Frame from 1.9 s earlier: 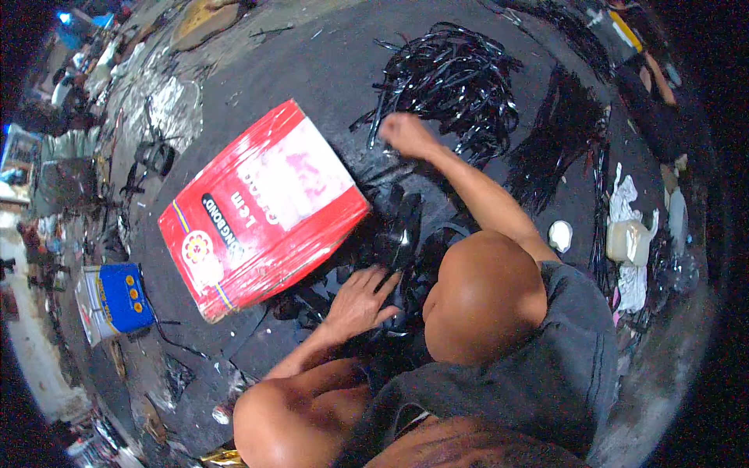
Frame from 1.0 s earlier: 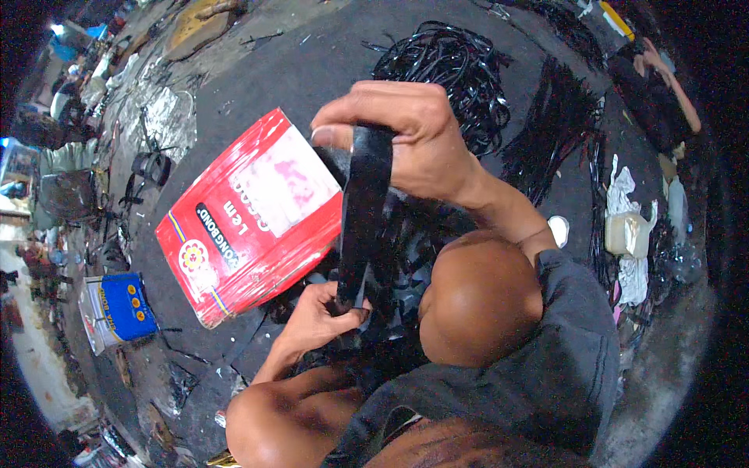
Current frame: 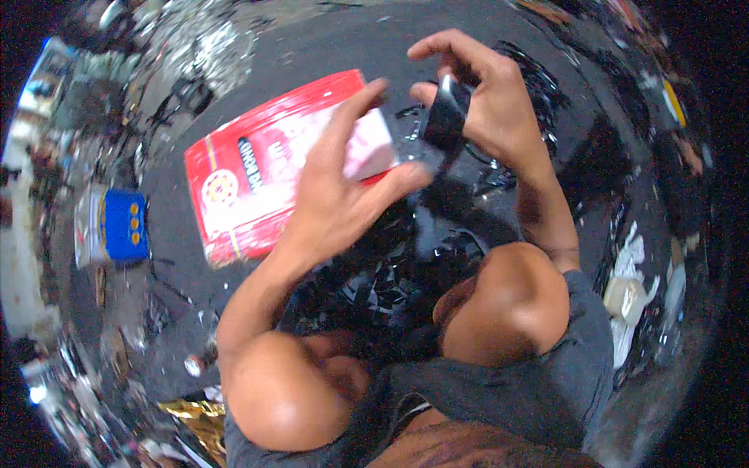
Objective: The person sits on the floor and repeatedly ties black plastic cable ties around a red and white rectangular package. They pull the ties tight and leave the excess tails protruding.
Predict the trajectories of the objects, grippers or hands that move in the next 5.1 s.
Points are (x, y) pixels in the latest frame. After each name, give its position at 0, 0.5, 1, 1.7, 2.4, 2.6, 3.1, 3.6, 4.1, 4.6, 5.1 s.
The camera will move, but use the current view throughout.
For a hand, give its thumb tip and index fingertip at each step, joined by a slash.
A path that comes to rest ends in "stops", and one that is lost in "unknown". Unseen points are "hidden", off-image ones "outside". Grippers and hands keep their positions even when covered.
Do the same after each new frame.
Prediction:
black plastic strip: (445, 123) (363, 136) (386, 172) (379, 252) (262, 194) (257, 185) (266, 185) (271, 186) stops
left hand: (414, 171)/(386, 110) (347, 146)/(339, 137) (365, 192)/(368, 205) (354, 297)/(347, 277) (194, 267)/(195, 257) (159, 240)/(163, 216) (344, 141)/(342, 124) (355, 147)/(351, 140) (356, 148)/(349, 141) (353, 147)/(350, 140) (352, 136)/(346, 136)
right hand: (425, 92)/(425, 56) (384, 124)/(371, 110) (374, 186)/(367, 185) (542, 32)/(528, 14) (377, 104)/(379, 102) (360, 139)/(362, 131) (356, 139)/(356, 122) (370, 144)/(368, 133) (373, 145)/(367, 130) (373, 143)/(369, 131) (366, 134)/(378, 121)

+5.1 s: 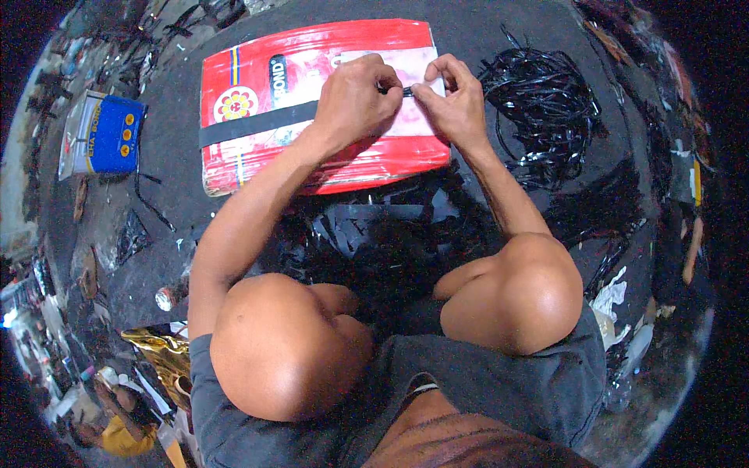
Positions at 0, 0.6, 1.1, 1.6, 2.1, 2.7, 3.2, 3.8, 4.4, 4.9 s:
black plastic strip: (295, 113) (321, 105) (319, 104) (339, 95) (448, 89) (458, 104) hidden hidden hidden hidden
black plastic strip: hidden hidden hidden hidden hidden hidden (425, 182) (295, 125) (431, 200) (326, 120)
left hand: (398, 85)/(390, 83) (432, 86)/(425, 83) (429, 87)/(426, 83) (435, 89)/(432, 85) (434, 87)/(430, 84) (424, 193)/(434, 180) (427, 196)/(423, 192) (155, 126)/(163, 150) (371, 249)/(389, 181) (196, 171)/(195, 170)
right hand: (412, 87)/(429, 79) (448, 80)/(449, 90) (440, 55)/(444, 58) (477, 77)/(475, 85) (446, 91)/(448, 99) (464, 111)/(470, 110) (462, 166)/(456, 97) (429, 135)/(428, 126) (453, 185)/(442, 175) (456, 97)/(459, 91)

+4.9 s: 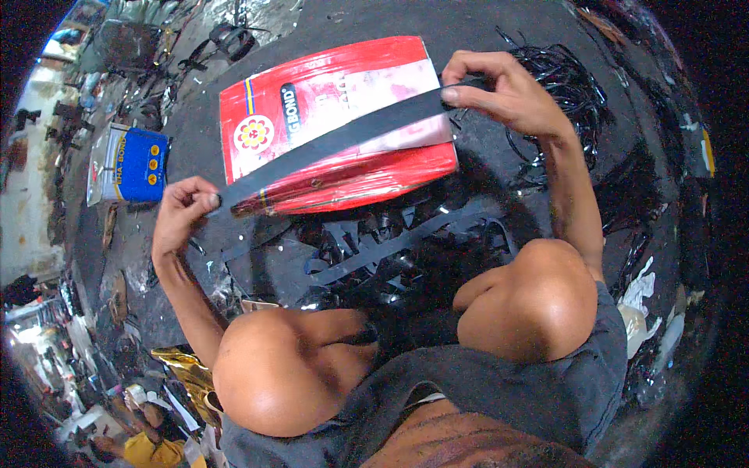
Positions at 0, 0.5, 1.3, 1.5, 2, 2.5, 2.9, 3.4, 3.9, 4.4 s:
black plastic strip: (334, 142) (302, 136) (309, 131) (308, 131) (308, 124) (309, 123) (323, 128) (328, 126) (327, 125) (348, 114)
left hand: (221, 196)/(221, 195) (396, 106)/(393, 82) (407, 108)/(404, 98) (408, 113)/(404, 100) (406, 107)/(402, 98) (401, 102)/(395, 99) (420, 100)/(416, 97) (427, 97)/(425, 95) stops
right hand: (448, 105)/(452, 99) (404, 104)/(412, 81) (424, 108)/(423, 94) (424, 110)/(424, 97) (424, 110)/(426, 94) (419, 103)/(423, 97) (429, 86)/(439, 92) (453, 66)/(445, 82) (444, 85)/(448, 88) (458, 59)/(453, 63)

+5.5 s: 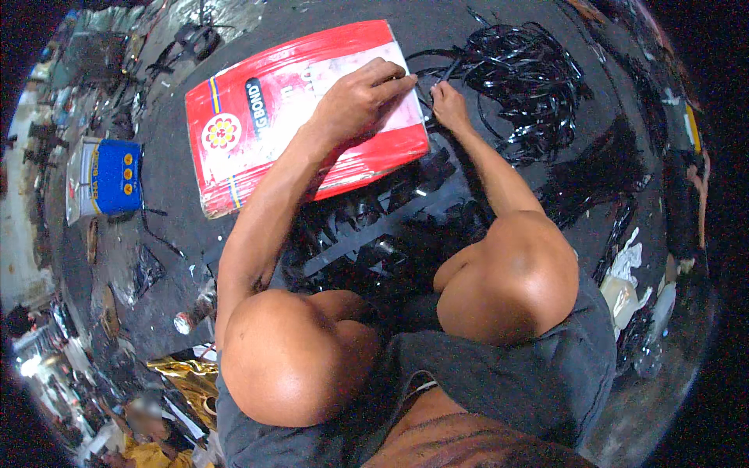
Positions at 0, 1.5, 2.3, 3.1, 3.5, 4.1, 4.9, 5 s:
black plastic strip: hidden (282, 119) (279, 120) (280, 116) (285, 116) (299, 115) stops
left hand: (401, 95)/(415, 83) (172, 171)/(167, 170) (375, 88)/(375, 77) (375, 83)/(370, 80) (381, 81)/(378, 77) (398, 75)/(392, 73) (396, 80)/(395, 78) (395, 81)/(393, 78)
right hand: (433, 87)/(435, 91) (389, 91)/(386, 82) (392, 86)/(392, 71) (393, 78)/(394, 69) (396, 63)/(406, 70) (396, 38)/(407, 45) stops

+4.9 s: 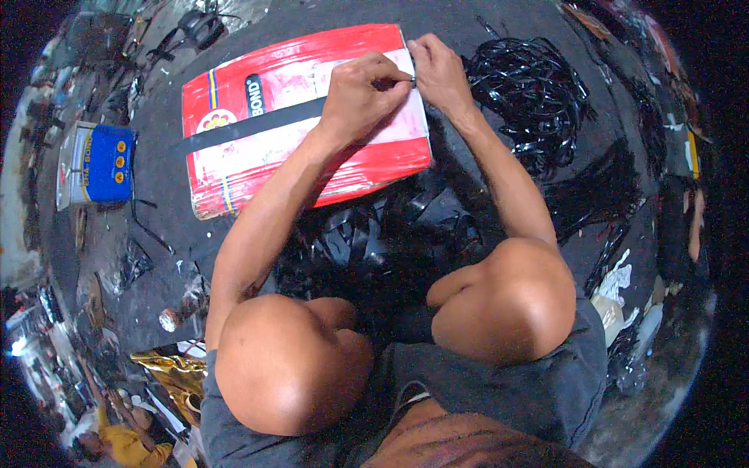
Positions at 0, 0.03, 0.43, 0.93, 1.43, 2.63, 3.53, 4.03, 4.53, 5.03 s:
black plastic strip: (300, 112) (299, 111) (430, 96) (456, 100) (468, 93) (468, 123) hidden hidden hidden hidden
black plastic strip: hidden hidden hidden hidden hidden (391, 192) (303, 102) (274, 115) (270, 117) (274, 112)
left hand: (405, 83)/(403, 80) (403, 83)/(402, 80) (409, 78)/(406, 75) (408, 92)/(415, 84) (403, 95)/(412, 85) (359, 197)/(353, 177) (283, 70)/(269, 33) (379, 96)/(377, 84) (380, 97)/(377, 90) (379, 96)/(374, 90)
right hand: (411, 41)/(418, 48) (412, 43)/(416, 50) (452, 96)/(460, 99) (496, 103)/(499, 100) (513, 96)/(515, 94) (359, 243)/(324, 183) (367, 91)/(370, 72) (398, 94)/(402, 80) stops

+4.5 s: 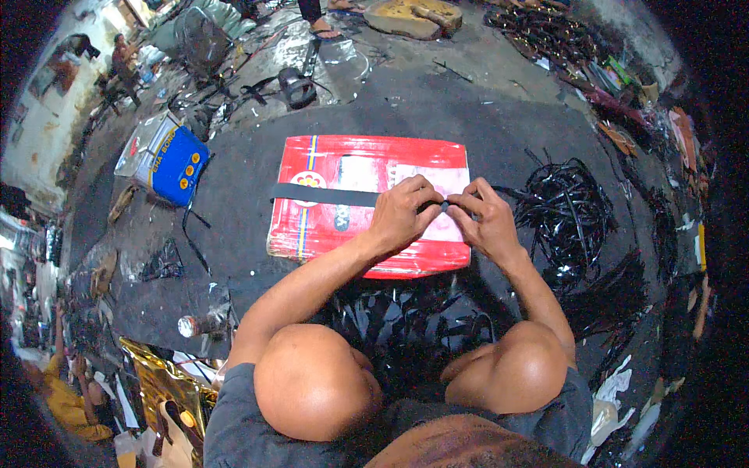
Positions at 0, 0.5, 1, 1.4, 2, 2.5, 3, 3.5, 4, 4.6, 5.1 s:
black plastic strip: (351, 198) (360, 196) (359, 196) (384, 200) (378, 201) (477, 211) (470, 205) (472, 225) (476, 231) (505, 238) (505, 238)
black plastic strip: hidden hidden hidden hidden hidden hidden hidden hidden hidden (404, 332) (428, 316)
left hand: (439, 206)/(438, 200) (438, 205)/(435, 200) (437, 197)/(432, 193) (456, 204)/(455, 201) (458, 205)/(458, 204) (466, 202)/(463, 201) (459, 203)/(459, 200) (459, 206)/(460, 205) (451, 215)/(468, 206) (402, 332)/(403, 316) (438, 333)/(439, 325)
right hand: (453, 210)/(455, 200) (455, 208)/(457, 197) (455, 196)/(465, 192) (469, 198)/(467, 207) (470, 186)/(472, 190) (502, 227)/(510, 226) (470, 180)/(468, 189) (471, 215)/(471, 221) (480, 215)/(483, 216) (586, 197)/(589, 196) (443, 314)/(436, 281)

